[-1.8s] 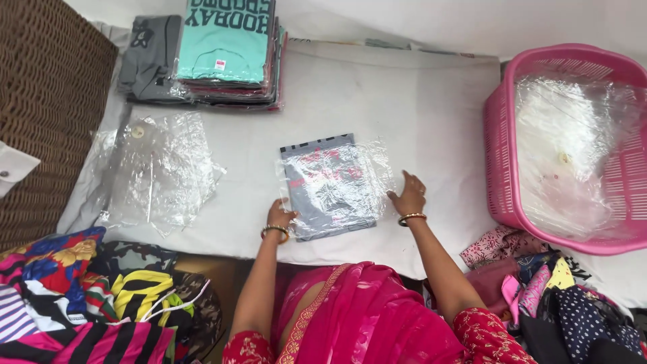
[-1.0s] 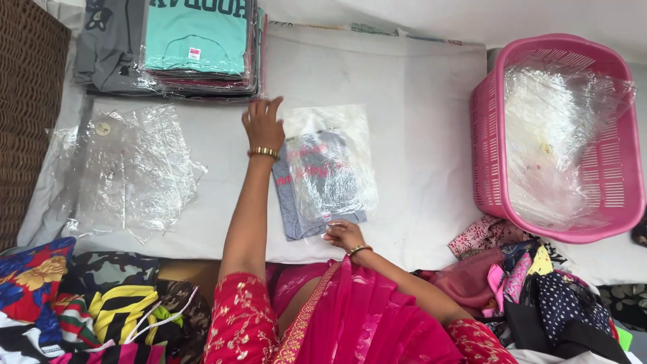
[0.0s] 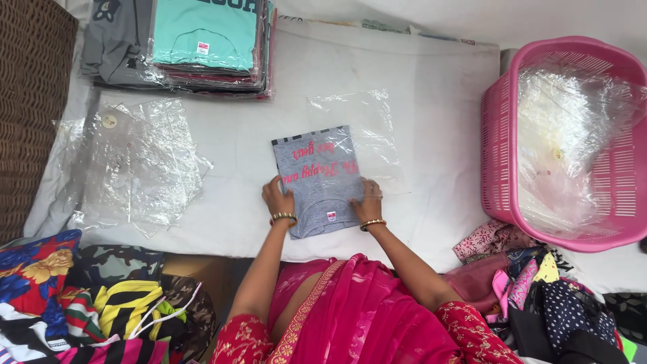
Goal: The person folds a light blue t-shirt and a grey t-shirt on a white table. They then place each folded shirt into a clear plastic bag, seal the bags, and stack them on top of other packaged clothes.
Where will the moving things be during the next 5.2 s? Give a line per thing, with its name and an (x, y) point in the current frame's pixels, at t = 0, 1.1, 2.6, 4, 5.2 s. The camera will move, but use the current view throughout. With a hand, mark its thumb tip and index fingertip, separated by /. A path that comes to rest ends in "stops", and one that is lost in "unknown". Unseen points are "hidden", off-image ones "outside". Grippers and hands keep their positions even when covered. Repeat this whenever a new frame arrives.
grey-blue t-shirt with red lettering: (320, 181) (322, 191) (416, 224) (426, 212) (378, 213)
clear plastic bag: (357, 144) (357, 144) (354, 104) (341, 145) (346, 165)
left hand: (290, 190)/(278, 175) (325, 224)/(320, 201) (354, 139)/(349, 143) (363, 193)/(366, 183) (342, 193)/(362, 164)
right hand: (351, 200)/(361, 177) (325, 211)/(326, 191) (434, 242)/(427, 217) (451, 234)/(443, 208) (408, 233)/(392, 217)

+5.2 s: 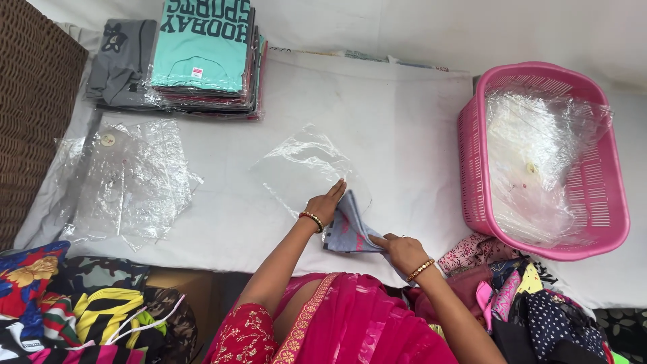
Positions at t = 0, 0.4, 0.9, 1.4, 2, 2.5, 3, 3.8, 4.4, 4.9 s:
grey-blue t-shirt with red lettering: (362, 233) (375, 226) (357, 227) (352, 209) (351, 193) (347, 201) (345, 199) (341, 199) (336, 183) (332, 175)
clear plastic bag: (311, 178) (312, 172) (316, 182) (336, 181) (329, 180) (334, 181) (332, 180) stops
left hand: (325, 212)/(343, 184) (324, 216)/(352, 193) (339, 231)/(361, 203) (348, 229)/(376, 217) (335, 253)/(336, 246) (332, 248)/(330, 249) (336, 250)/(339, 238) (348, 242)/(337, 235) (328, 263)/(345, 244) (326, 265)/(339, 249)
right hand: (386, 249)/(372, 234) (386, 238)/(383, 221) (366, 242)/(365, 221) (365, 226)/(369, 212) (365, 217)/(363, 206) (340, 259)/(337, 226) (347, 267)/(337, 227) (365, 231)/(369, 214) (355, 220)/(353, 198) (354, 222)/(353, 196)

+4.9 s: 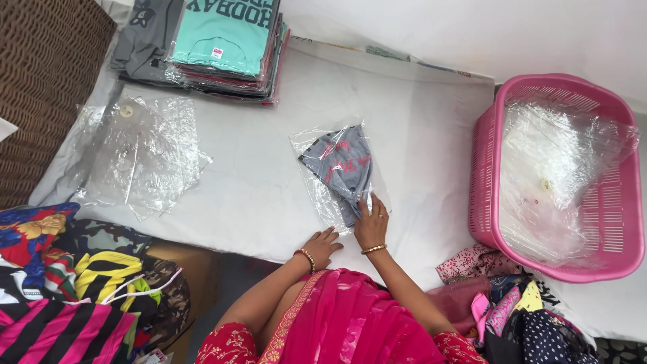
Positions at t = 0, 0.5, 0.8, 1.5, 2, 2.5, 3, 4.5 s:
grey-blue t-shirt with red lettering: (343, 172) (345, 176) (344, 182) (344, 182) (335, 183) (335, 180) (342, 180) (340, 169)
left hand: (327, 260)/(342, 246) (326, 264)/(339, 250) (325, 250)/(332, 248) (317, 250)/(322, 247) (319, 245)/(322, 244) (330, 228)/(339, 218) (321, 229)/(323, 227) (320, 257)/(328, 247)
right hand: (360, 220)/(361, 194) (340, 203)/(339, 186) (329, 212)/(329, 193) (324, 183)/(326, 180) (315, 207)/(307, 190) (356, 211)/(367, 194) (376, 219)/(378, 206) (361, 219)/(357, 201)

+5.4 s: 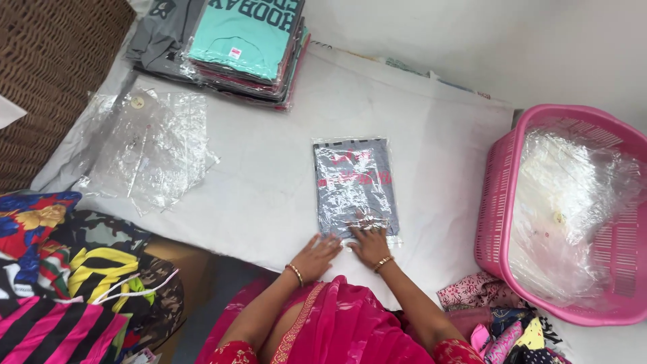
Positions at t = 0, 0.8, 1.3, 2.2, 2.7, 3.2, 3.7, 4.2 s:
grey-blue t-shirt with red lettering: (355, 189) (357, 176) (355, 187) (353, 198) (353, 197) (349, 200) (308, 179) outside
clear plastic bag: (355, 190) (357, 182) (355, 188) (352, 204) (353, 197) (349, 200) (308, 181) outside
left hand: (329, 265)/(339, 245) (317, 260)/(326, 247) (318, 243)/(323, 241) (309, 245)/(308, 245) (307, 241)/(308, 239) (317, 232)/(307, 224) (268, 156)/(262, 129) outside
right hand: (347, 243)/(350, 222) (401, 258)/(396, 242) (396, 242)/(397, 239) (388, 251)/(392, 252) (393, 249)/(392, 246) (379, 240)/(388, 231) (360, 158)/(366, 136) (304, 22)/(315, 6)

